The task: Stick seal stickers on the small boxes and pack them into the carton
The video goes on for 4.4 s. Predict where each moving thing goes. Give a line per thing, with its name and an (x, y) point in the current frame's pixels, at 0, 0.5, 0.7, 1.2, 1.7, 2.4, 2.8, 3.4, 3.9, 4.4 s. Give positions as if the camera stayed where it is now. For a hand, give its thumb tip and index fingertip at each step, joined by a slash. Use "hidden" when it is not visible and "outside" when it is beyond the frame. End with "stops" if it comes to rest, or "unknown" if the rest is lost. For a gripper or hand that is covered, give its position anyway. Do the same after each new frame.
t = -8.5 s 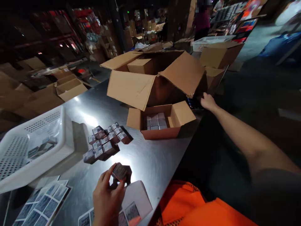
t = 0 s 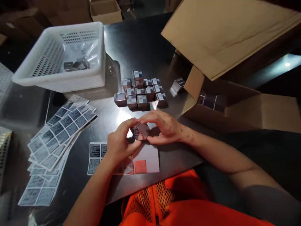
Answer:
small dark box: (141, 131) (144, 130) (144, 132) (141, 130) (141, 129) (122, 113) (118, 113) (124, 115) (144, 129) (145, 130)
white sticker backing sheet: (139, 159) (139, 159) (139, 159) (139, 159) (139, 159) (134, 149) (127, 153) (132, 152) (142, 166) (142, 166)
square seal sticker: (140, 166) (140, 166) (140, 166) (140, 166) (140, 166) (140, 166) (135, 149) (137, 170) (145, 131) (146, 131)
left hand: (138, 135)/(136, 120) (140, 135)/(139, 121) (141, 136)/(140, 122) (145, 137)/(139, 120) (145, 136)/(139, 118) (127, 122)/(116, 109) (125, 120)/(112, 108) (125, 123)/(118, 109) (143, 135)/(139, 119) (144, 136)/(141, 121)
right hand: (147, 134)/(141, 125) (147, 139)/(142, 119) (147, 142)/(143, 116) (149, 142)/(143, 118) (147, 139)/(142, 120) (140, 157)/(136, 140) (137, 149)/(133, 142) (142, 166)/(142, 169) (147, 127)/(154, 112) (148, 129)/(155, 112)

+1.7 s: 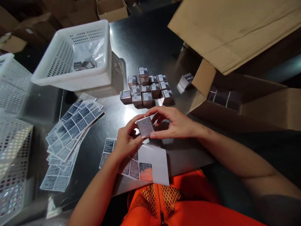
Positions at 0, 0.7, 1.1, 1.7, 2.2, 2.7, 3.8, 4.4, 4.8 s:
small dark box: (145, 127) (127, 111) (123, 110) (129, 113) (148, 127) (149, 128) (182, 120) (261, 110) (262, 111)
white sticker backing sheet: (146, 164) (139, 146) (132, 150) (136, 149) (147, 163) stops
square seal sticker: (146, 171) (146, 171) (140, 146) (142, 167) (149, 129) (150, 129) hidden hidden hidden
left hand: (150, 134)/(144, 116) (131, 119)/(121, 107) (130, 118)/(117, 105) (130, 121)/(123, 107) (148, 133)/(143, 117) (148, 134)/(145, 119) (148, 139)/(144, 119) (147, 138)/(149, 133) (144, 134)/(147, 132)
right hand: (151, 137)/(146, 118) (144, 154)/(140, 138) (141, 146)/(138, 140) (146, 164)/(146, 166) (151, 125)/(158, 110) (152, 126)/(159, 110) (182, 130)/(175, 103) (275, 117)/(259, 116) (264, 118)/(252, 111)

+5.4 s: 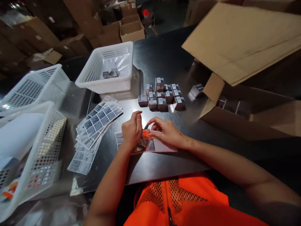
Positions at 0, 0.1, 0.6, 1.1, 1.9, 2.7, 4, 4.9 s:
small dark box: (159, 84) (159, 84) (159, 84) (162, 110) (162, 118) (164, 128) (150, 119) (142, 118)
white sticker backing sheet: (153, 143) (154, 143) (155, 143) (157, 152) (164, 170) (165, 178) (162, 156) (150, 148)
square seal sticker: (147, 134) (148, 133) (159, 63) (163, 82) (182, 109) (166, 126) hidden hidden
square seal sticker: (150, 145) (150, 145) (150, 145) (149, 156) (154, 165) (152, 170) (154, 156) (152, 147)
left hand: (138, 114)/(141, 113) (138, 115)/(140, 115) (144, 118)/(143, 119) (156, 126)/(147, 110) (165, 134)/(151, 111) (161, 133)/(162, 118) (150, 125)/(148, 112) (144, 123)/(139, 113)
right hand: (148, 134)/(146, 125) (152, 131)/(149, 127) (157, 95)/(162, 68) (162, 113)/(167, 84) (170, 125)/(172, 118) (170, 123)/(169, 109) (166, 131)/(171, 115) (158, 141)/(154, 141)

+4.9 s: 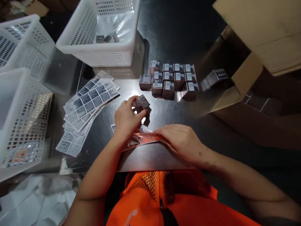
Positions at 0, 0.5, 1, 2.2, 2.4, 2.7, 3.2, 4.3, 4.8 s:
small dark box: (142, 104) (148, 100) (164, 123) (167, 123) (169, 128) (168, 132) outside (294, 124) (294, 124)
white sticker backing sheet: (147, 137) (158, 142) (158, 176) (160, 179) (163, 178) (160, 167) (160, 165) (154, 140) (159, 146)
square seal sticker: (150, 138) (174, 132) (181, 125) (174, 124) (173, 131) (171, 138) hidden hidden hidden
square seal sticker: hidden hidden hidden hidden hidden hidden hidden (151, 129) (217, 56)
left hand: (144, 110)/(139, 98) (149, 111)/(144, 94) (167, 133)/(164, 112) (166, 129)/(163, 114) (167, 134)/(164, 119) (174, 136)/(160, 110) (179, 139)/(169, 115) (138, 102)/(141, 100) (143, 105)/(144, 105)
right hand: (158, 135)/(153, 134) (196, 155)/(195, 151) (188, 118)/(194, 100) (179, 119)/(190, 102) (174, 128)/(185, 104) (177, 139)/(167, 115) outside (152, 127)/(150, 127) (186, 91)/(211, 65)

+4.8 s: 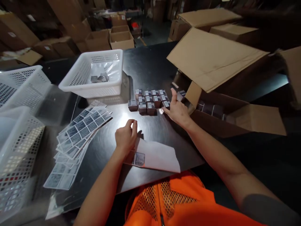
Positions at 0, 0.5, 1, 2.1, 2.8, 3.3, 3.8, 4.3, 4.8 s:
small dark box: (166, 105) (151, 116) (147, 127) (154, 132) (134, 121) (134, 120) (149, 131) (152, 132) (152, 132)
white sticker backing sheet: (151, 156) (153, 161) (156, 166) (158, 166) (151, 145) (149, 149) (161, 170) stops
square seal sticker: (175, 85) (160, 96) (162, 110) (154, 129) hidden hidden hidden hidden hidden
square seal sticker: (139, 159) (140, 163) (141, 168) (144, 170) (141, 153) (143, 173) (156, 131) stops
left hand: (133, 122)/(134, 123) (139, 125)/(140, 122) (148, 132)/(144, 119) (150, 137)/(149, 123) (135, 127)/(130, 117) (135, 125)/(129, 117) (149, 138)/(147, 122) (149, 140)/(149, 124) (150, 139)/(149, 124)
right hand: (163, 108)/(174, 90) (152, 118)/(161, 98) (159, 131)/(162, 118) (155, 126)/(159, 114) (146, 146)/(142, 144) (148, 159)/(146, 163) (159, 125)/(165, 111) (157, 127)/(164, 114) (157, 126)/(164, 114)

